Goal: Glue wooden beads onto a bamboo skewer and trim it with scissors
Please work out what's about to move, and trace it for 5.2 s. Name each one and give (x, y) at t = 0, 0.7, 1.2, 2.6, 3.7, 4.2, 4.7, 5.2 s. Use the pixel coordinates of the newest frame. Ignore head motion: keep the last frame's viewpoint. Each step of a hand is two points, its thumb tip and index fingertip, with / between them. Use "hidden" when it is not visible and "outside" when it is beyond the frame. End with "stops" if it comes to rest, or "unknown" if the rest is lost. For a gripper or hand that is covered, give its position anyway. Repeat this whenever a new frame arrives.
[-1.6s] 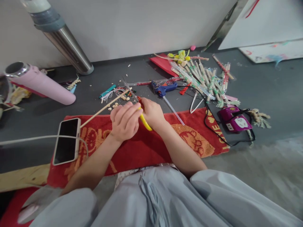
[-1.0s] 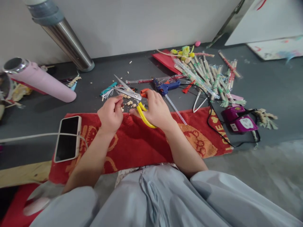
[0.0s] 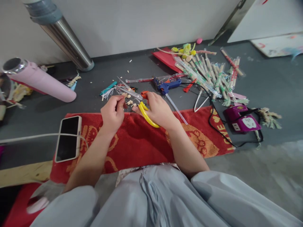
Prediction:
bamboo skewer: (113, 109) (105, 109) (102, 107) (99, 108) (112, 110) stops
left hand: (123, 99)/(124, 98) (146, 126)/(156, 121) (148, 125)/(163, 118) (118, 97)/(118, 97) (123, 97)/(127, 98) (124, 98)/(127, 99) (125, 102)/(127, 98) (125, 102)/(127, 96)
right hand: (130, 108)/(142, 98) (134, 102)/(142, 109) (132, 102)/(140, 109) (127, 106)/(139, 112) (126, 108)/(140, 100) (127, 107)/(140, 104) (127, 108)/(142, 103) (131, 106)/(142, 107)

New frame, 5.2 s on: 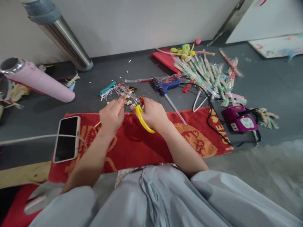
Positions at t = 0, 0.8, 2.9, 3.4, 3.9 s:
scissors with yellow and orange handles: (138, 105) (137, 103) (139, 100) (137, 100) (137, 99)
bamboo skewer: (110, 111) (113, 110) hidden (96, 108) hidden
left hand: (124, 102)/(126, 96) (123, 101)/(126, 100) (147, 127)/(158, 123) (146, 129)/(155, 124) (139, 122)/(151, 114)

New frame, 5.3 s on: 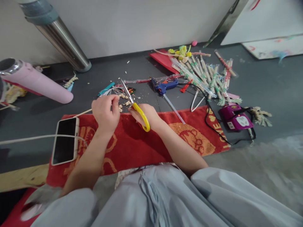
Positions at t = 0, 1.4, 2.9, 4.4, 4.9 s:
bamboo skewer: (98, 107) (105, 111) (106, 114) hidden (93, 101)
left hand: (119, 99)/(120, 100) (113, 98)/(117, 98) (119, 103)/(117, 111) (153, 132)/(153, 119) (145, 131)/(148, 117)
right hand: (127, 108)/(133, 117) (126, 113)/(138, 103) (123, 115)/(135, 111) unknown

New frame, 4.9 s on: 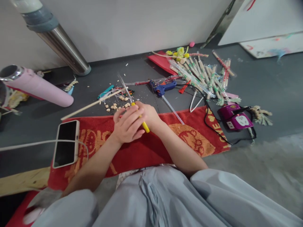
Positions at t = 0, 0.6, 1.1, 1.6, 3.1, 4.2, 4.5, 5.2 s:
scissors with yellow and orange handles: (133, 103) (139, 104) (141, 105) (140, 105) (141, 106) (140, 107) stops
bamboo skewer: (93, 104) (114, 107) (116, 109) (117, 109) (119, 109) (120, 108) stops
left hand: (144, 133)/(147, 118) (118, 106)/(122, 98) (119, 109)/(125, 100) (119, 109)/(124, 101) (124, 105)/(129, 107) (123, 105)/(126, 105) stops
right hand: (129, 110)/(133, 110) (133, 110)/(143, 107) (131, 112)/(141, 103) (131, 108)/(142, 106) (132, 109)/(142, 104) (129, 115)/(142, 105) (129, 114)/(141, 107) (130, 111)/(142, 109)

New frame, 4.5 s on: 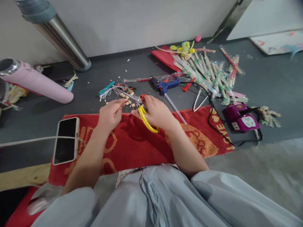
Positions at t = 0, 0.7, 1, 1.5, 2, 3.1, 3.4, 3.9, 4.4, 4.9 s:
left hand: (123, 104)/(127, 103) (123, 104)/(127, 102) (123, 103)/(127, 104) (125, 104)/(128, 107) (123, 103)/(127, 106) (125, 103)/(125, 110) (124, 103)/(124, 110) (123, 103)/(122, 110) (124, 103)/(126, 101) (122, 104)/(126, 103)

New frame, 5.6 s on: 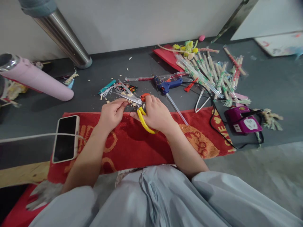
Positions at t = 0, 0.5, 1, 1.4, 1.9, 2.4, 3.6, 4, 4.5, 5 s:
left hand: (125, 103)/(129, 105) (126, 103)/(130, 105) (125, 105)/(128, 106) (124, 104)/(128, 105) (123, 104)/(127, 104) (126, 104)/(129, 108) (125, 104)/(127, 109) (127, 106)/(123, 116) (128, 103)/(126, 113) (128, 103)/(128, 101)

